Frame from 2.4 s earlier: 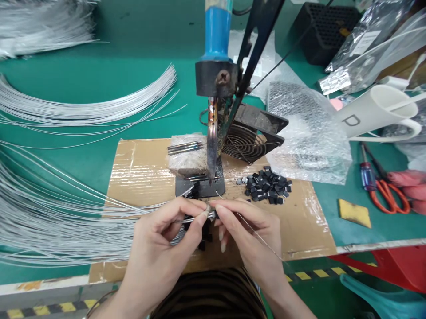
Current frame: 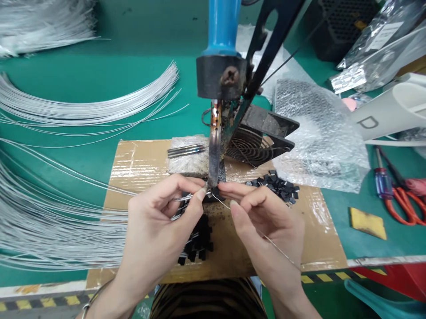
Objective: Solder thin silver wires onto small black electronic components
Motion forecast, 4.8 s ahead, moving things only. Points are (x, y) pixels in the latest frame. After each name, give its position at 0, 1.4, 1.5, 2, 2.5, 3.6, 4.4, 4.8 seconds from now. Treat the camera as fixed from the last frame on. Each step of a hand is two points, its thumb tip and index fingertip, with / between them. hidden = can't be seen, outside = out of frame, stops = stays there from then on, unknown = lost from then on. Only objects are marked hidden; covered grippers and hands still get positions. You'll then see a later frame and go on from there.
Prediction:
thin solder wire: (260, 232) (256, 233) (256, 233) (255, 234) (253, 238) (249, 241) stops
pair of thin silver wires: (77, 175) (72, 174) (72, 174) (69, 174) stops
right hand: (230, 203)/(238, 221) (229, 205)/(236, 221) (229, 205)/(235, 221) (229, 206)/(234, 223) (228, 207)/(231, 222) (226, 210)/(227, 222) stops

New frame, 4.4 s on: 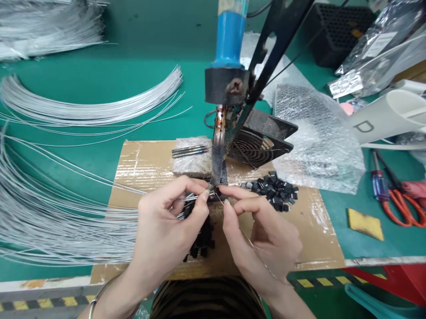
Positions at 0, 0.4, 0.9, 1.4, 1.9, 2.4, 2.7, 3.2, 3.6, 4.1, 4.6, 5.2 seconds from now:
thin solder wire: (248, 237) (248, 238) (247, 238) (248, 238) (247, 238) (248, 238) (247, 239) (248, 239) (248, 239) (248, 238) (261, 235) (316, 237)
pair of thin silver wires: (83, 172) (82, 172) (81, 172) (81, 172) (80, 173) (79, 172) (77, 173) (78, 173) (77, 173) (76, 173) (72, 174) (32, 211)
small black component: (216, 192) (216, 192) (216, 192) (216, 192) (216, 192) (216, 192) (216, 194) (216, 193) (216, 194) (216, 194) (208, 193) (167, 220)
left hand: (204, 194)/(209, 200) (203, 195)/(208, 202) (205, 194)/(210, 202) (204, 193)/(209, 199) (204, 194)/(209, 200) (204, 195)/(209, 202) (204, 194)/(210, 201) (205, 196)/(210, 203) (204, 195)/(210, 203) (205, 195)/(211, 203) (192, 203)/(199, 207) (153, 186)/(156, 181)
right hand: (228, 208)/(229, 218) (227, 207)/(228, 217) (227, 207)/(227, 215) (226, 207)/(226, 214) (226, 208)/(226, 215) (227, 206)/(226, 213) (226, 208)/(226, 213) (227, 207)/(225, 214) (226, 207)/(225, 213) (226, 207)/(225, 213) (239, 206)/(242, 213) (293, 199)/(299, 209)

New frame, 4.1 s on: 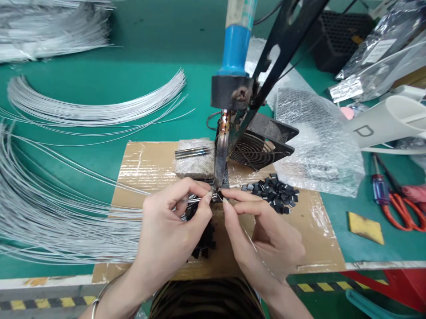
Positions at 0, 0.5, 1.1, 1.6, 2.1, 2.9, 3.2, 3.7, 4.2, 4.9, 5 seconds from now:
thin solder wire: (250, 239) (263, 237) (316, 239) (312, 234) (309, 233) (329, 246) (254, 258) (242, 251) (247, 249) (253, 241) (248, 241)
pair of thin silver wires: (87, 173) (82, 174) (41, 209) hidden hidden hidden hidden hidden hidden hidden hidden
small black component: (218, 195) (210, 194) (169, 220) (169, 220) (169, 220) (169, 220) hidden hidden hidden hidden hidden
pair of thin silver wires: (94, 135) (94, 135) (94, 135) (93, 134) (94, 134) outside (40, 176) (45, 189) (54, 183) (70, 185) (71, 184)
left hand: (207, 196)/(214, 204) (195, 203)/(202, 208) (157, 187)/(159, 181) (169, 119)/(169, 121) (173, 110)/(167, 102) (148, 172)/(142, 179) (177, 234)/(170, 250) (191, 233)/(184, 248) (205, 238)/(207, 251) (208, 220)/(206, 232) (209, 221)/(207, 232)
right hand: (228, 208)/(228, 214) (240, 207)/(243, 214) (294, 202)/(300, 211) (297, 209)/(294, 209) (288, 202)/(294, 209) (315, 209)/(305, 212) (230, 245)/(228, 253) (206, 242)/(213, 253) (213, 238)/(220, 253) (221, 221)/(210, 222) (220, 223)/(211, 225)

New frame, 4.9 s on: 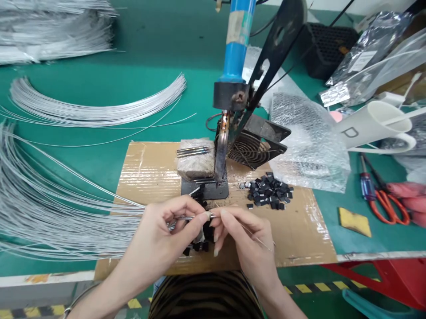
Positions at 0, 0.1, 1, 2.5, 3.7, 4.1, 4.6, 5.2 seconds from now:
pair of thin silver wires: (83, 177) (85, 176) (91, 179) (90, 179) (92, 179) (95, 181) stops
left hand: (209, 213)/(206, 225) (210, 214)/(208, 225) (211, 217)/(209, 233) (209, 220)/(209, 234) (209, 217)/(209, 234) (209, 218)/(209, 231) (205, 214)/(206, 224) (206, 217)/(207, 227)
right hand: (221, 214)/(211, 215) (220, 216)/(212, 217) (221, 218)/(216, 225) (223, 215)/(222, 228) (224, 217)/(219, 227) (225, 215)/(219, 223) (223, 215)/(215, 215) (220, 217)/(216, 218)

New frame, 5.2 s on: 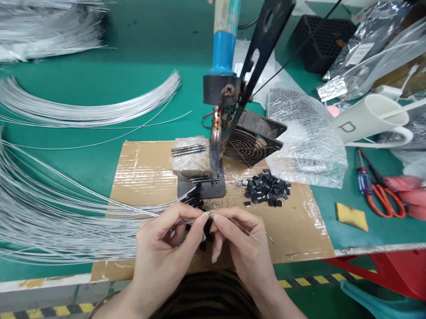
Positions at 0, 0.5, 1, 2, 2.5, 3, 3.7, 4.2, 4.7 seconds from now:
thin solder wire: (245, 229) (246, 226) (251, 227) (277, 232) (270, 230) (254, 228) (244, 211) (253, 234) (251, 224)
pair of thin silver wires: (79, 184) (78, 185) (79, 185) (84, 185) (86, 185) (88, 186) (89, 181) (91, 175) (94, 168)
small black component: (247, 204) (247, 204) (247, 204) (247, 206) (235, 209) (216, 215) (218, 210) (216, 198) (214, 188)
left hand: (202, 217)/(203, 227) (203, 222)/(205, 231) (203, 218)/(206, 226) (201, 216)/(202, 221) (200, 216)/(199, 221) (209, 220)/(210, 228) (207, 211)/(208, 220) (208, 201)/(209, 208) (206, 191)/(207, 198)
right hand: (216, 217)/(212, 218) (219, 219)/(218, 229) (221, 216)/(215, 219) (253, 208)/(252, 207) (233, 209)/(236, 211) (217, 209)/(216, 213) (247, 210)/(226, 189) (238, 210)/(237, 224) (227, 201)/(234, 212)

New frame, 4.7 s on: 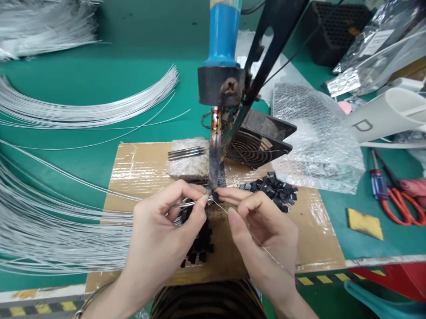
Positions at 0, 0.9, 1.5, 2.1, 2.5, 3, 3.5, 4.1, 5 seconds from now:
pair of thin silver wires: (77, 179) (76, 176) (73, 176) (70, 176) stops

